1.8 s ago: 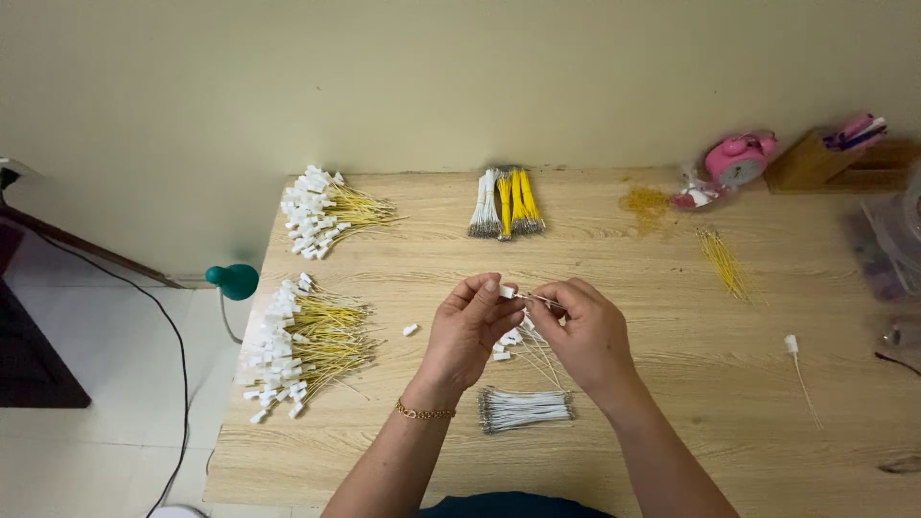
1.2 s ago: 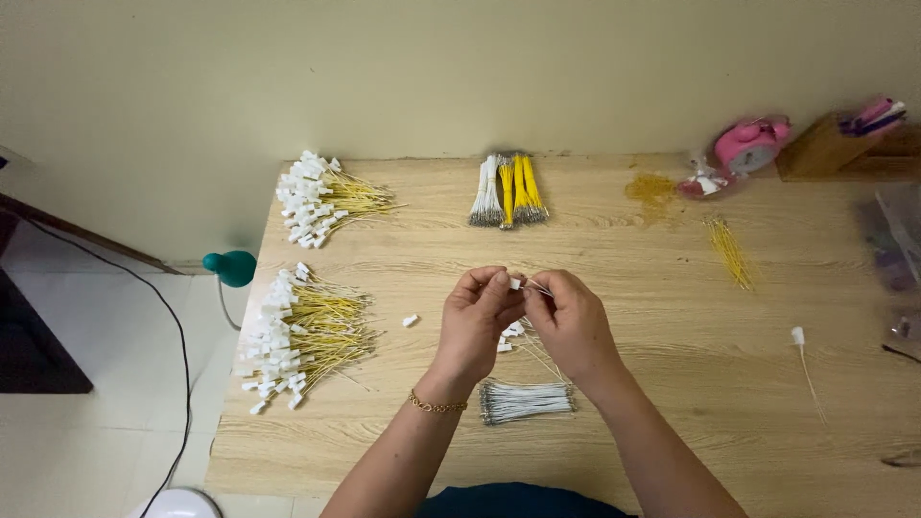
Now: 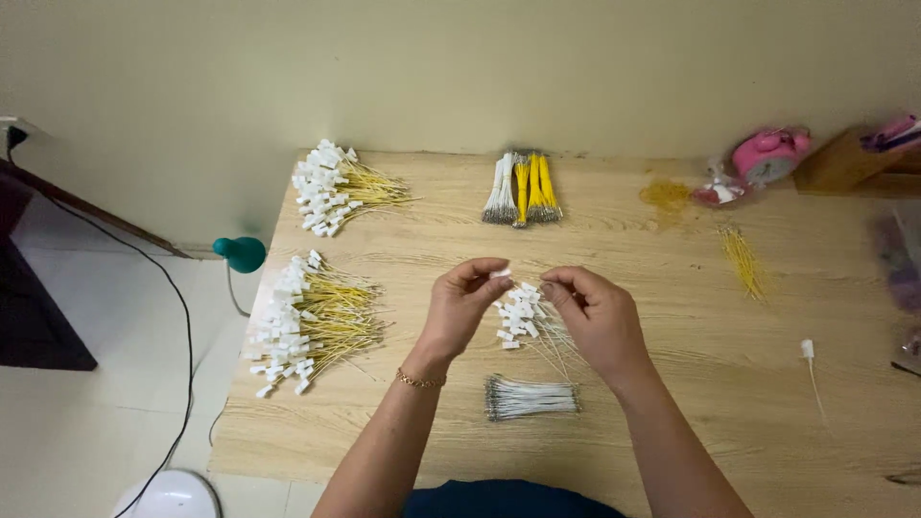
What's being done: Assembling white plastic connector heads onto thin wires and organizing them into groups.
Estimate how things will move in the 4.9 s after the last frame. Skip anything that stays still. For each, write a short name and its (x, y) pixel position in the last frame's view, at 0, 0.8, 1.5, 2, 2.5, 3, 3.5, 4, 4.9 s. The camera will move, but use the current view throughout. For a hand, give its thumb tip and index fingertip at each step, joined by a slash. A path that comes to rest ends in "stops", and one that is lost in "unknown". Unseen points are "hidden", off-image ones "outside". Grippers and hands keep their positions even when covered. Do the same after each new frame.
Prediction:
white connector head: (499, 273) (527, 290) (522, 296) hidden hidden hidden hidden hidden hidden
bunch of white wires with connector heads: (528, 319) (528, 319) (528, 319) (521, 313) (551, 286) (599, 268) (589, 272) stops
left hand: (514, 283)/(505, 262) (541, 298)/(535, 275) (534, 306)/(531, 287) (464, 348)/(459, 324) (470, 360)/(464, 342) (467, 354)/(461, 340) (446, 379)/(450, 367) (290, 487)/(280, 473) (335, 393)/(337, 399)
right hand: (547, 287)/(542, 284) (564, 297)/(559, 290) (541, 307)/(542, 303) (517, 355)/(536, 302) (564, 302)/(564, 280) (612, 299)/(623, 264) (521, 428)/(517, 390) (452, 396)/(460, 363) (371, 288)/(382, 282)

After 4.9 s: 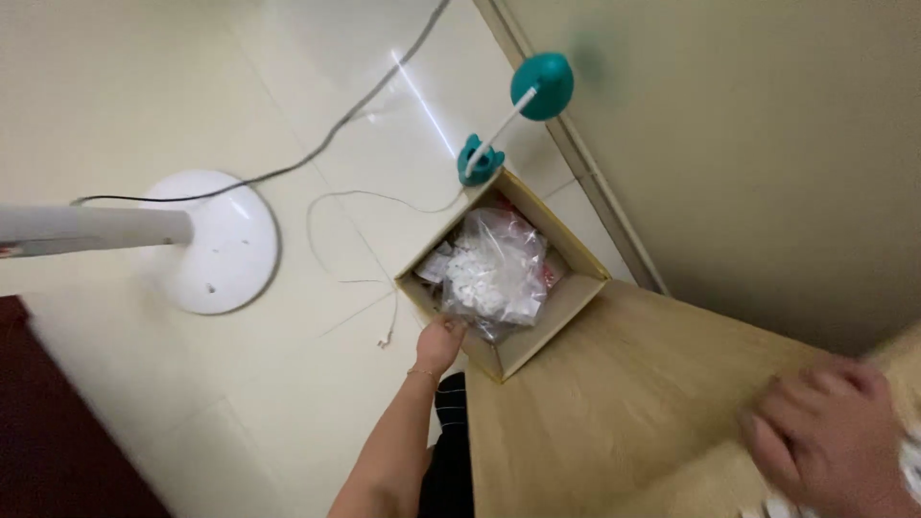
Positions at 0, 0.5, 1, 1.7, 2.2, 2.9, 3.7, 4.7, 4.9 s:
clear plastic bag of connector heads: (492, 273) (455, 269) (458, 263) (442, 414) hidden outside outside outside outside
left hand: (466, 327)/(455, 322) (490, 274)/(436, 279) (413, 295)/(421, 294) unknown

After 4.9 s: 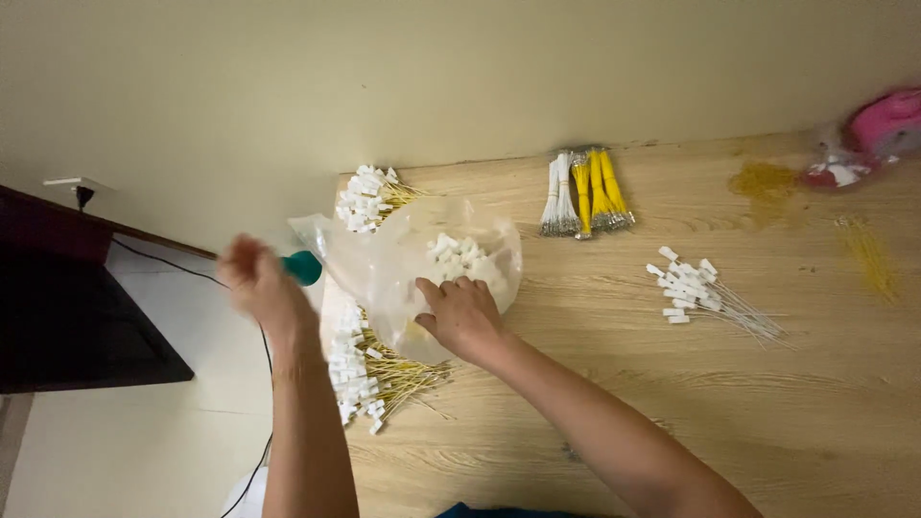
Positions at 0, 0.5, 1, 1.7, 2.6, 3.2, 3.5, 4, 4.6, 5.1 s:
clear plastic bag of connector heads: (432, 268) (435, 270) (417, 266) (418, 247) (447, 253) (442, 241) stops
handful of white connector heads: hidden hidden hidden hidden hidden (471, 233) (466, 229) (514, 219) (551, 288) (544, 297)
left hand: (266, 246)/(240, 232) (435, 274)/(425, 266) (461, 283)/(459, 247) (436, 300)/(437, 292) (463, 244)/(432, 235) (463, 207)/(450, 210) (457, 212)/(452, 218) (508, 191)/(495, 193) (547, 267)/(536, 273) (536, 319)/(530, 275)
right hand: (420, 321)/(419, 286) (482, 284)/(501, 255) (473, 262)/(471, 249) (466, 200)/(487, 152) (488, 225)/(489, 222) (473, 255)/(468, 200) (476, 254)/(464, 206) (530, 254)/(492, 188) (546, 323)/(539, 272) (542, 315)/(540, 254)

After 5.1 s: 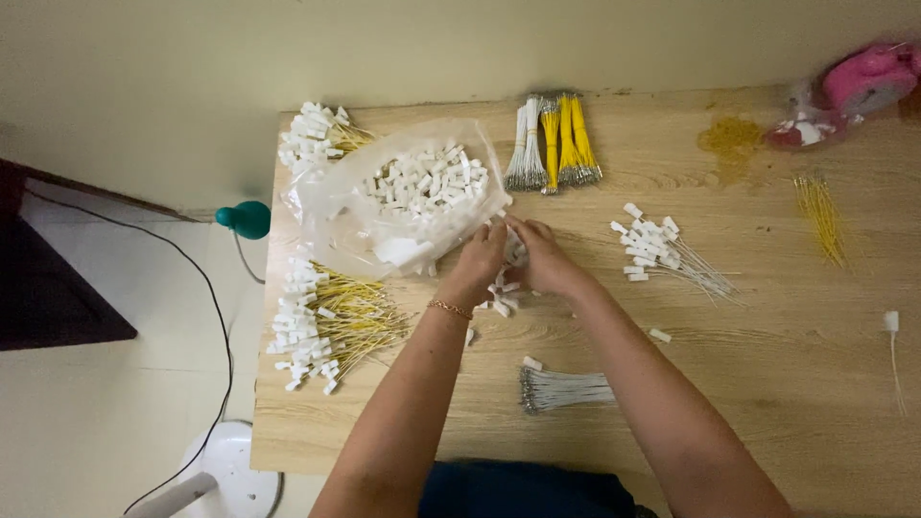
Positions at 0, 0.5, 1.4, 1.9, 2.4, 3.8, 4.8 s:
handful of white connector heads: (509, 263) (509, 262) (515, 264) (503, 264) (503, 281) stops
handful of white connector heads: hidden hidden hidden hidden (446, 172) (452, 149) (498, 232)
left hand: (500, 286)/(496, 239) (414, 390)/(392, 364) (488, 344)/(469, 319) (473, 299)/(446, 267) (435, 196)/(433, 166) (458, 144)/(456, 143) (471, 222)/(459, 212)
right hand: (506, 282)/(507, 217) (646, 345)/(665, 303) (540, 307)/(545, 267) (526, 341)/(520, 288) (460, 182)/(453, 154) (463, 200)/(453, 134) (518, 226)/(508, 212)

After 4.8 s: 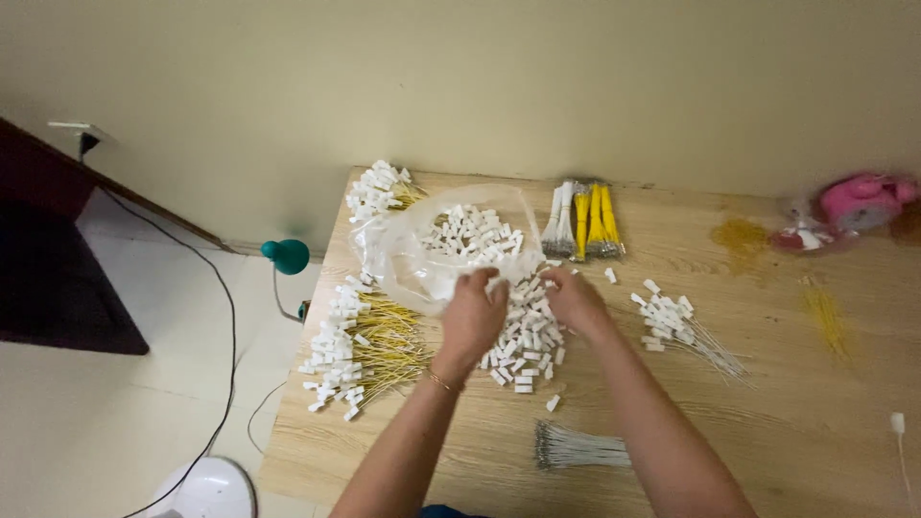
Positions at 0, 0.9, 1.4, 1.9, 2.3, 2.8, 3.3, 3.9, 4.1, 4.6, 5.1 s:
bundle of bare white wires: (586, 448) (586, 448) (586, 448) (586, 448) (586, 448) (586, 448) (586, 448) (572, 459) (589, 473) (608, 484) (629, 489)
clear plastic bag of connector heads: (453, 245) (446, 240) (346, 278) (119, 345) (223, 343) hidden hidden hidden hidden hidden hidden
left hand: (508, 286)/(497, 276) (365, 211)/(361, 198) (373, 349)/(302, 200) (7, 299)/outside (194, 323)/(192, 320) (230, 340)/(217, 326) (468, 448)/(461, 426) (541, 448)/(541, 436) (553, 442)/(548, 429) (613, 290)/(616, 283) (617, 305)/(613, 297)
right hand: (545, 296)/(537, 283) (531, 210)/(535, 213) (360, 223)/(351, 207) (250, 330)/(232, 292) (525, 437)/(535, 416) (604, 484)/(609, 470) (694, 420)/(696, 409) (585, 461)/(582, 446) (605, 472)/(604, 460) (601, 477)/(607, 473) (655, 438)/(648, 424)

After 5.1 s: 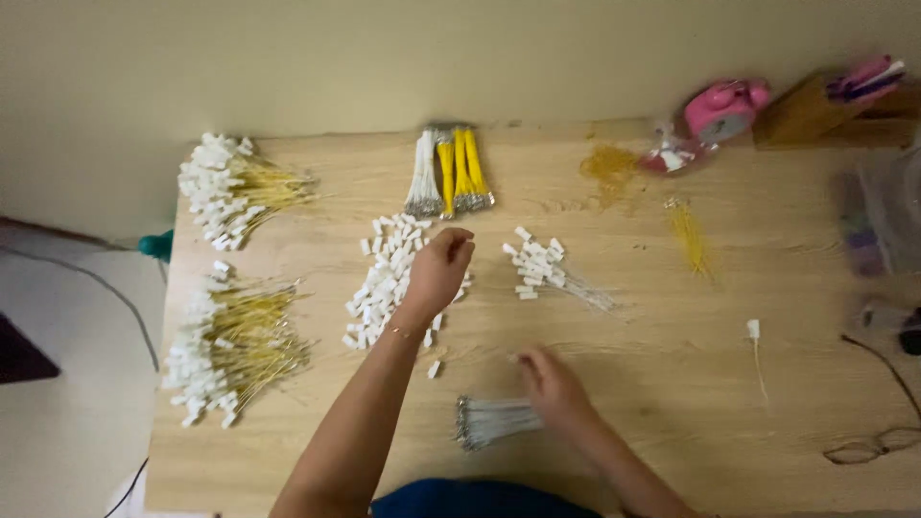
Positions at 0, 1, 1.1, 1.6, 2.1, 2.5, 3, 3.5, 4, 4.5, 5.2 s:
white connector head: hidden hidden (466, 362) (457, 361) (463, 364) (466, 369) (484, 341) (497, 322) (495, 323) hidden hidden
few thin white wires: (518, 358) (501, 361) (496, 360) (500, 363) (503, 373) (500, 379) (496, 373) (517, 326) (522, 319) (501, 348) (482, 382)
white connector head: hidden hidden hidden hidden hidden hidden hidden hidden hidden (456, 333) (454, 363)
left hand: (468, 249)/(468, 241) (460, 358)/(464, 354) (462, 361)/(467, 356) (447, 352)/(455, 342) (447, 354)/(458, 349) (453, 356)/(460, 351) (469, 353)/(471, 353) (455, 285)/(452, 282) (448, 287)/(448, 283) (444, 334)/(450, 317) (433, 357)/(446, 348)
right hand: (521, 371)/(517, 359) (492, 377)/(487, 359) (487, 371)/(484, 364) (493, 377)/(496, 365) (496, 383)/(497, 376) (489, 388)/(494, 379) (494, 378)/(494, 373) (517, 331)/(515, 326) (520, 324)/(515, 310) (492, 357)/(489, 347) (484, 388)/(479, 389)

